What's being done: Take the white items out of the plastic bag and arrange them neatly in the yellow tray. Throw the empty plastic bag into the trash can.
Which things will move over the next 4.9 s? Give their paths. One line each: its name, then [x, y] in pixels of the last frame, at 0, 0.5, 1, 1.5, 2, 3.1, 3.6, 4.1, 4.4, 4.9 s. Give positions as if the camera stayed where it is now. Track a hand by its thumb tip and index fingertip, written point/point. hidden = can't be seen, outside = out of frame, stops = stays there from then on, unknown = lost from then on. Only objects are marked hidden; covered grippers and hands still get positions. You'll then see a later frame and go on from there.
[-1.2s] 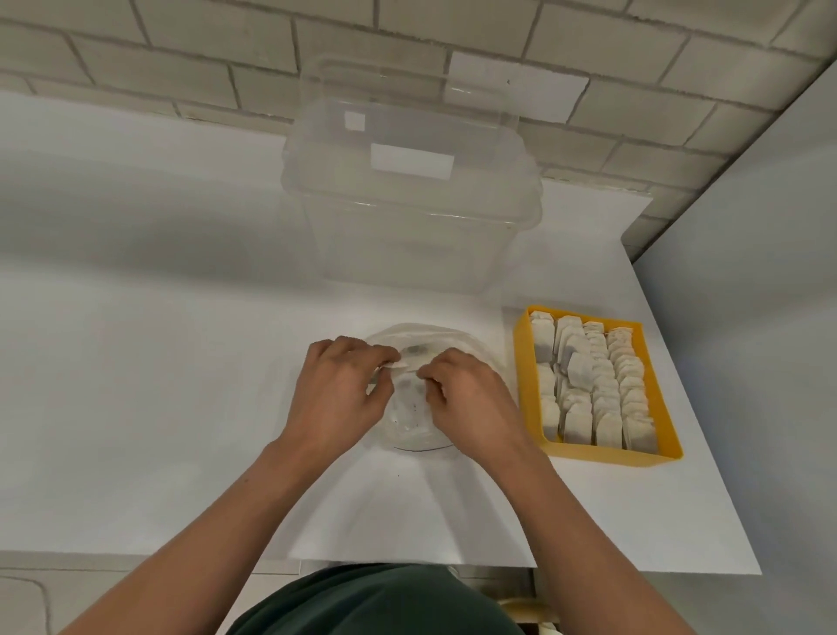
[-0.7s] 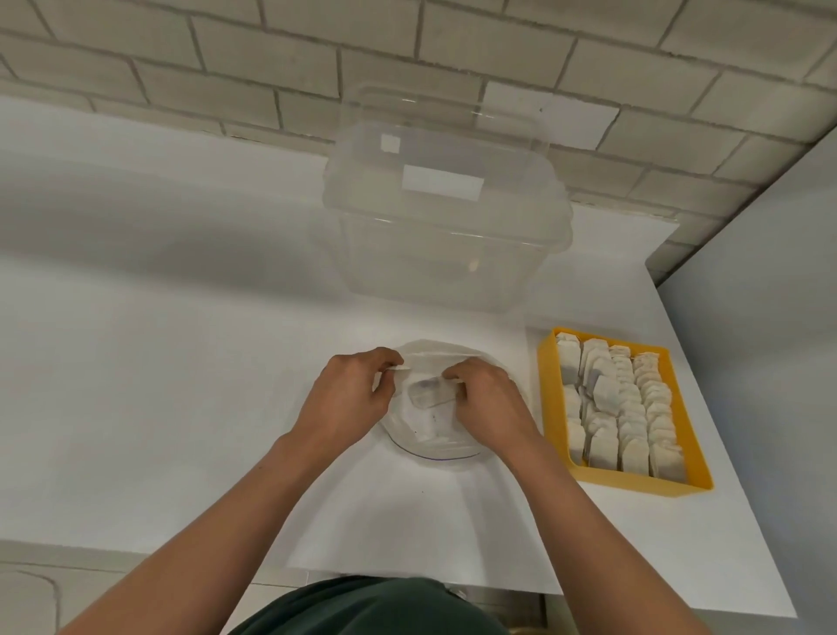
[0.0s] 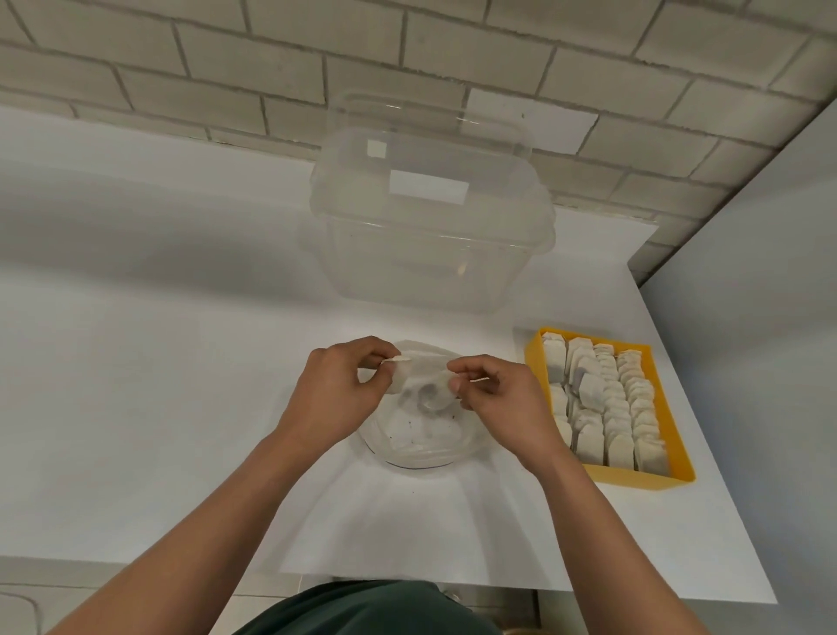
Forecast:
white tea bag: [438, 394] [445, 374] [464, 380] [492, 369] [546, 386] [607, 364] [625, 358] stops
white tea bag: [396, 377] [422, 393] [438, 402] [450, 394] [481, 391] [514, 383] [560, 392] [604, 375] [595, 381] [590, 263]
left hand: [386, 363]/[397, 359] [421, 372]/[437, 353] [450, 378]/[459, 371] [476, 378]/[485, 363] [514, 383]/[520, 373] [549, 389]/[555, 371] [604, 399]/[602, 376] [606, 463]/[570, 389] [585, 455]/[563, 391] [585, 457]/[566, 395]
right hand: [453, 381]/[448, 369] [463, 371]/[462, 353] [476, 368]/[468, 375] [505, 360]/[500, 356] [555, 382]/[551, 377] [630, 356]/[628, 357] [628, 400]/[617, 378] [651, 379]/[648, 374] [636, 382]/[630, 380] [653, 378]/[654, 383]

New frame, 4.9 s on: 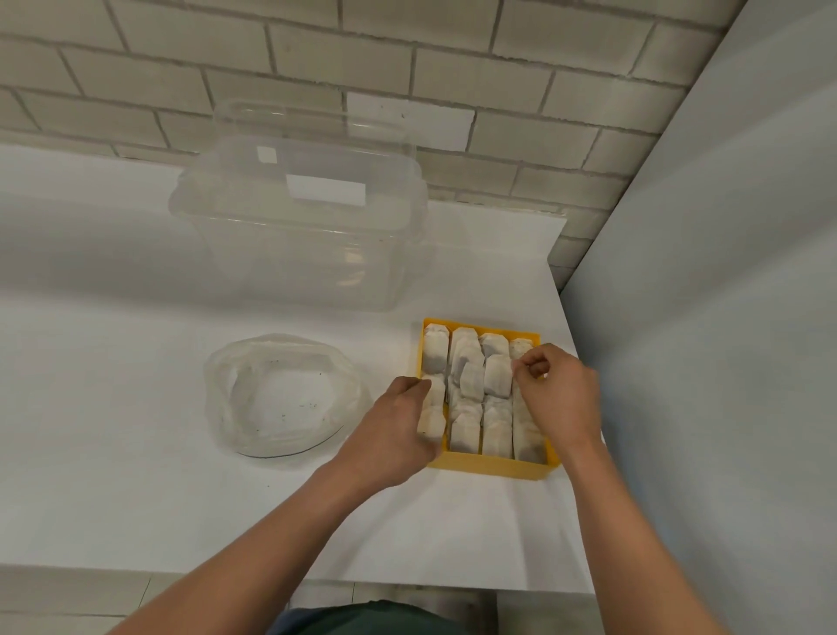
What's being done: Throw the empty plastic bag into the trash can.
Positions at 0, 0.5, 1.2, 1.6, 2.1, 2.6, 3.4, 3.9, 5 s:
yellow tray: [485, 399] [483, 394] [478, 284] [477, 265] [473, 268] [473, 268] [473, 268] [473, 268] hidden
clear plastic bag: [286, 395] [286, 395] [286, 395] [286, 395] [286, 395] [286, 395] [365, 509] outside outside
left hand: [440, 443]/[432, 382] [453, 445]/[437, 389] [460, 313]/[438, 274] [458, 292]/[438, 265] [451, 318]/[441, 290] [194, 454]/[196, 329] [354, 497]/[389, 481] outside outside
right hand: [521, 362]/[521, 367] [498, 453]/[538, 380] [491, 322]/[530, 278] [491, 297]/[529, 263] [479, 310]/[531, 276] [277, 467]/[348, 360] [402, 525]/[410, 483] outside outside

